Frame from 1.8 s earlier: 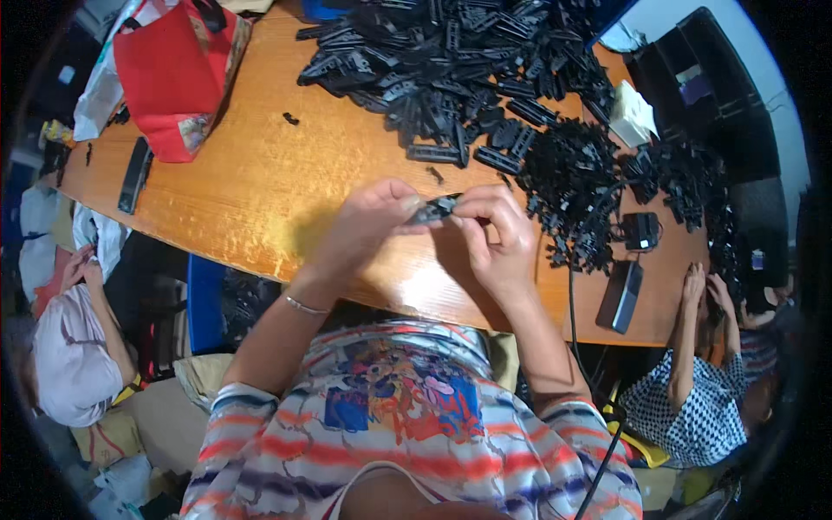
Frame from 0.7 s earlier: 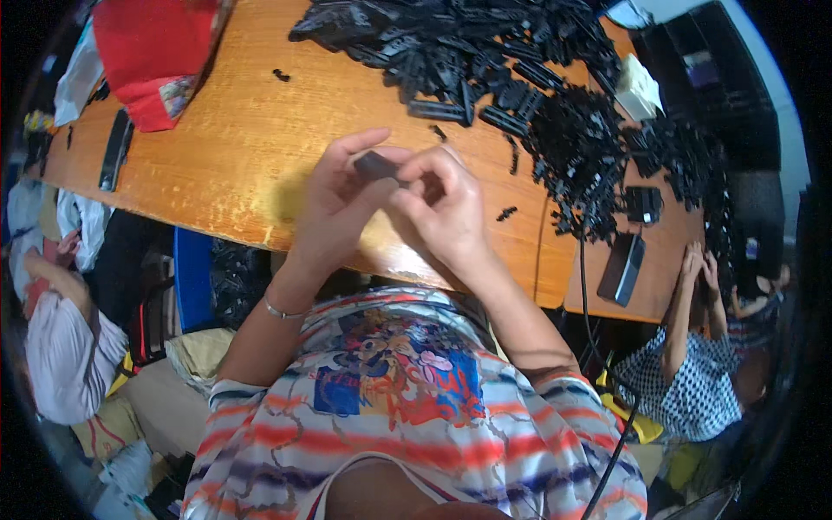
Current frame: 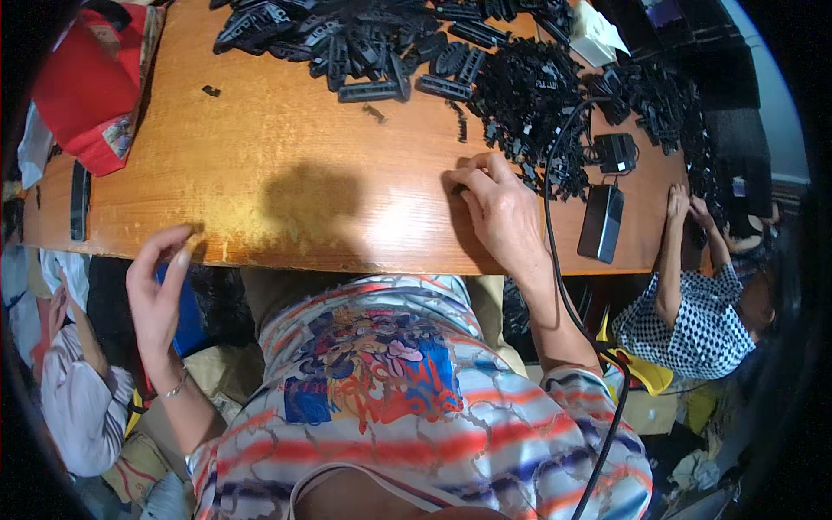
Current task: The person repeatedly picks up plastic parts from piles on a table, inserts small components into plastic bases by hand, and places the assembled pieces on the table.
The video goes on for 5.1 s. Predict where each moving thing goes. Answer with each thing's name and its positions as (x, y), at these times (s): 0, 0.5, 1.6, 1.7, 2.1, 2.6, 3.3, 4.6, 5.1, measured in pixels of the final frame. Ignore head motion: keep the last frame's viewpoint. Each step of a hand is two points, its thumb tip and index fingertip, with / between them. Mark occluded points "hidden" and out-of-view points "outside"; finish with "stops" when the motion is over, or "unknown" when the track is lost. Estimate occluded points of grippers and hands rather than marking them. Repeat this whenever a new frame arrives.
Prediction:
black oblong plastic base: (368, 91) (373, 90) (352, 129) (352, 125) (346, 140) (202, 246) hidden hidden hidden
small black plastic insert: (454, 185) (434, 193) (367, 117) (369, 120) hidden hidden hidden hidden hidden
black oblong plastic base: hidden hidden (333, 66) (333, 66) (333, 66) (333, 66) (338, 52) (320, 115) (318, 115)
small black plastic insert: (374, 113) (374, 113) (374, 113) (374, 113) (374, 113) (374, 113) hidden (340, 126) (346, 115)
left hand: (186, 257)/(188, 239) (366, 98)/(366, 86) (350, 136)/(365, 105) (352, 140)/(363, 110) (364, 157)/(361, 129) (207, 254)/(213, 245) (346, 66)/(326, 47) (308, 104)/(330, 105) (316, 106)/(345, 97)
right hand: (461, 189)/(460, 184) (436, 199)/(440, 193) (369, 133)/(380, 126) (369, 138)/(378, 133) (363, 162)/(378, 155) (340, 174)/(354, 164) (366, 149)/(380, 141) (347, 140)/(352, 131) (357, 132)/(361, 120)

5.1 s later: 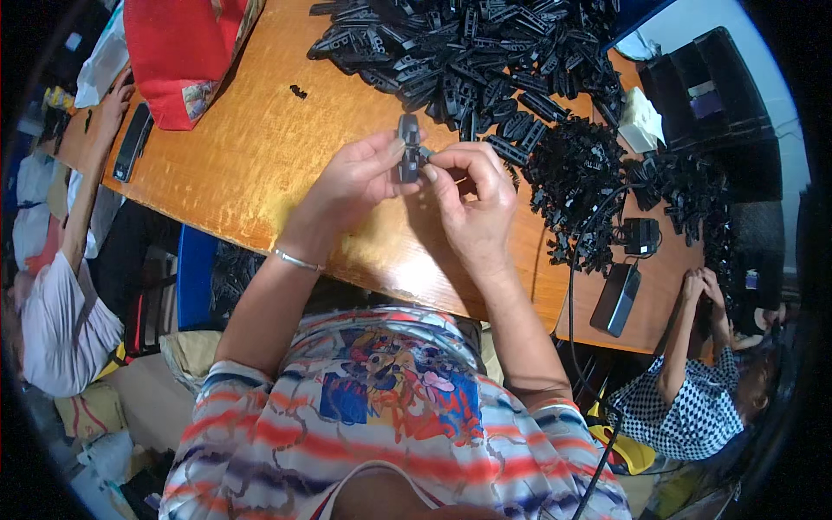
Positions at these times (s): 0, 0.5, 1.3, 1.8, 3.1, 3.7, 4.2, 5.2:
black oblong plastic base: (408, 148) (413, 149) (217, 239) hidden hidden hidden hidden hidden
black oblong plastic base: hidden hidden hidden hidden (392, 120) (385, 143) (386, 165) hidden
small black plastic insert: (298, 91) (298, 91) (298, 91) hidden (398, 145) (399, 150) hidden hidden
small black plastic insert: hidden hidden hidden hidden (515, 196) (515, 196) (515, 196) (500, 179)
left hand: (399, 139)/(423, 138) (411, 162)/(423, 145) (214, 213)/(235, 233) (149, 134)/(130, 108) (382, 130)/(383, 106) (395, 156)/(398, 132) (385, 179)/(389, 166) (478, 133)/(454, 124)
right hand: (431, 172)/(438, 163) (426, 172)/(434, 167) (311, 178)/(321, 169) (307, 129)/(313, 130) (412, 153)/(414, 146) (407, 154)/(413, 147) (390, 178)/(406, 157) (500, 182)/(505, 177)

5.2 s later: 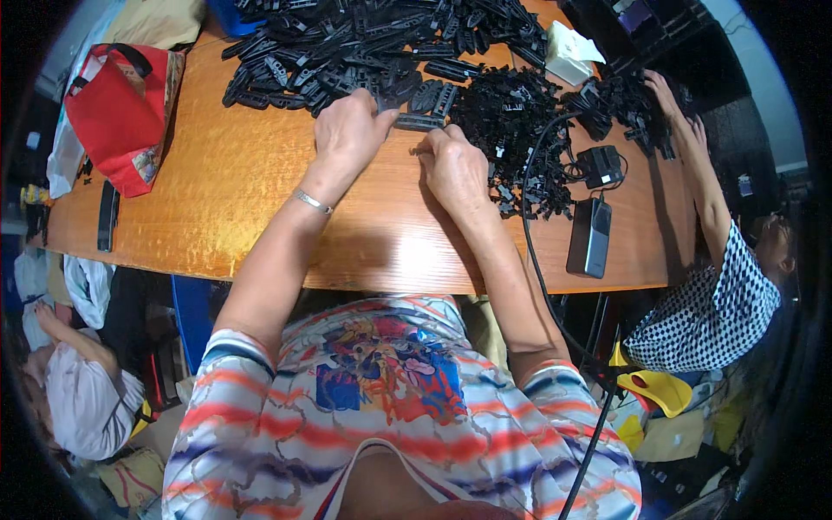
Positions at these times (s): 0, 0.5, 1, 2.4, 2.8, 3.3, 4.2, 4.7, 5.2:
black oblong plastic base: hidden (376, 136) (350, 129) hidden hidden hidden hidden hidden hidden
small black plastic insert: (417, 151) (387, 136) (352, 139) hidden hidden hidden hidden hidden hidden
black oblong plastic base: hidden (314, 143) (314, 143) (314, 143) (314, 143) (334, 147) (315, 148) (314, 163) (307, 190)
small black plastic insert: hidden hidden hidden hidden (426, 166) (364, 151) (349, 150) (343, 160) hidden
left hand: (392, 115)/(369, 114) (364, 138)/(365, 135) (346, 140)/(351, 115) (202, 279)/(203, 257) (304, 156)/(295, 151) (332, 140)/(336, 144) (320, 143)/(329, 142) (318, 144)/(338, 142) (326, 150)/(342, 164)
right hand: (428, 154)/(432, 148) (392, 141)/(401, 136) (368, 149)/(374, 143) (422, 176)/(428, 166) (429, 168)/(432, 163) (359, 161)/(366, 153) (352, 164)/(359, 150) (356, 173)/(357, 163) (350, 183)/(345, 177)

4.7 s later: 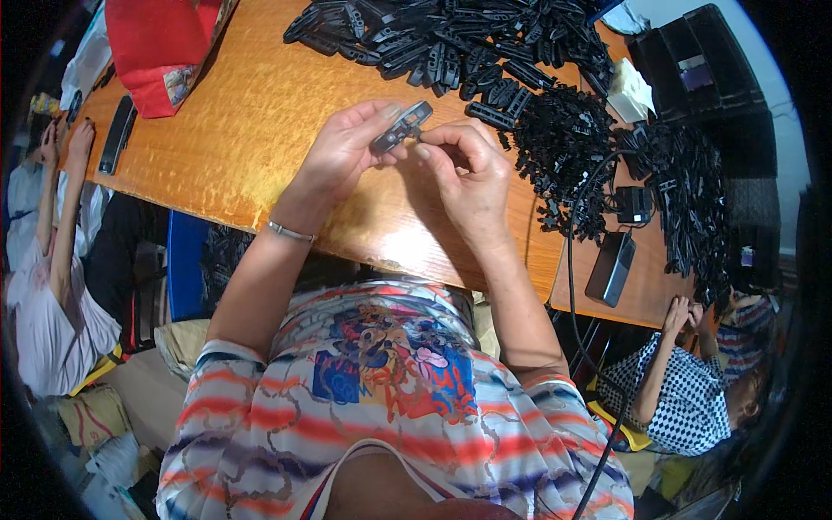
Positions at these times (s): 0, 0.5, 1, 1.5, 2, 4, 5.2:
black oblong plastic base: (402, 127) (390, 151) (392, 156) (235, 229) hidden hidden hidden
black oblong plastic base: (490, 116) (490, 116) (490, 116) (490, 116) (490, 116) (453, 163) hidden
small black plastic insert: (504, 140) (504, 140) (504, 140) (493, 148) (480, 156) (465, 164) hidden
left hand: (386, 108)/(405, 112) (394, 117)/(404, 136) (395, 160)/(402, 146) (235, 231)/(242, 215) (456, 129)/(462, 118) (453, 139)/(458, 154) (345, 158)/(347, 151)
right hand: (422, 150)/(428, 140) (416, 158)/(416, 151) (398, 170)/(417, 155) (473, 152)/(484, 143) (483, 162)/(488, 159) (473, 174)/(480, 170) (512, 146)/(513, 141)

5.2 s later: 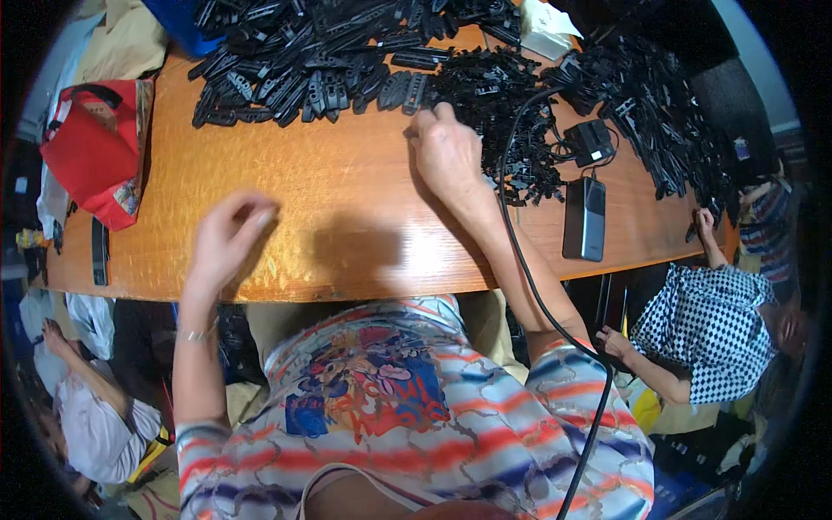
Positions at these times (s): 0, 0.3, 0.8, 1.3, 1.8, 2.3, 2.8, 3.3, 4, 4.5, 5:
black oblong plastic base: hidden hidden (358, 146) (359, 152) (352, 172) (348, 170) (340, 193) hidden hidden hidden hidden
small black plastic insert: hidden hidden (403, 160) (391, 168) (365, 167) (359, 174) hidden hidden hidden hidden hidden
black oblong plastic base: hidden hidden hidden hidden (303, 169) (303, 169) (303, 169) (303, 169) (332, 161) (316, 191) (309, 204)
small black plastic insert: hidden hidden (405, 145) (405, 145) (405, 145) (405, 145) (405, 145) (395, 159) (380, 182) (356, 168) (350, 179)
left hand: (267, 215)/(268, 207) (418, 96)/(414, 74) (353, 160)/(359, 142) (356, 160)/(351, 154) (340, 174)/(349, 155) (348, 183)/(351, 148) (350, 205)/(347, 178) (214, 323)/(213, 302) (342, 152)/(334, 142) (327, 161)/(348, 159) (326, 165)/(347, 164)
right hand: (425, 137)/(424, 131) (419, 170)/(415, 158) (409, 165)/(414, 157) (390, 178)/(407, 169) (373, 179)/(381, 175) (365, 188)/(371, 182) (346, 220)/(361, 197) (384, 173)/(389, 168) (389, 184)/(390, 173) (368, 182)/(373, 175) (364, 193)/(366, 186)

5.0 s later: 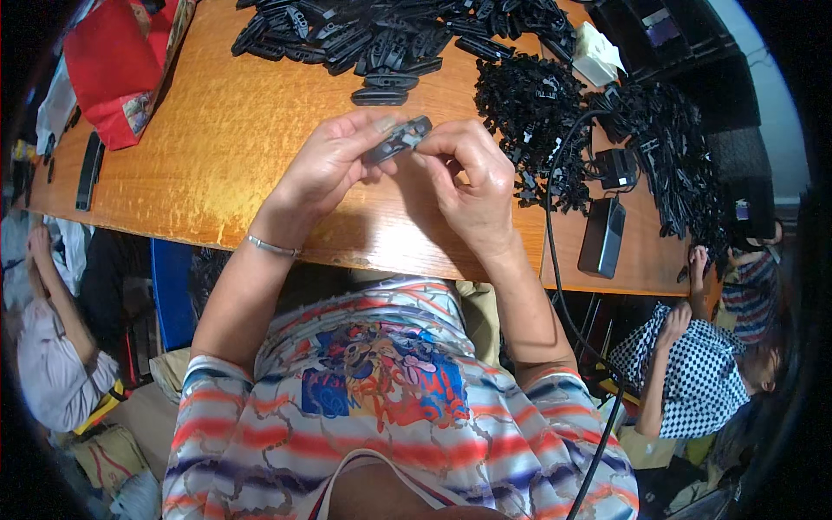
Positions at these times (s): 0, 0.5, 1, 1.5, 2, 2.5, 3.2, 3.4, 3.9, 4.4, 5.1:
black oblong plastic base: (397, 140) (387, 162) (391, 176) hidden hidden hidden hidden hidden hidden hidden hidden
black oblong plastic base: (380, 96) (380, 96) (380, 96) (380, 96) (383, 98) (381, 128) (388, 139) (384, 142) (379, 169) hidden hidden
small black plastic insert: hidden hidden hidden (484, 152) (443, 168) (422, 146) (405, 142) hidden hidden hidden hidden
black oblong plastic base: (390, 82) (390, 82) (390, 82) (390, 82) (390, 82) (390, 82) (390, 82) (390, 82) (390, 82) (390, 82) (395, 100)
left hand: (384, 120)/(402, 126) (383, 135)/(396, 148) (368, 185)/(372, 160) (192, 272)/(193, 257) (367, 98)/(365, 94) (361, 134)/(361, 118) (387, 151)/(391, 130) (385, 157)/(389, 133) (372, 179)/(372, 159) (193, 274)/(192, 255) (386, 97)/(383, 89)
right hand: (421, 157)/(430, 149) (413, 168)/(417, 163) (376, 196)/(393, 180) (493, 161)/(489, 153) (451, 176)/(456, 171) (427, 157)/(430, 150) (415, 158)/(420, 147) (408, 157)/(410, 151) (383, 184)/(397, 163) (492, 146)/(488, 142) (473, 148)/(474, 140)

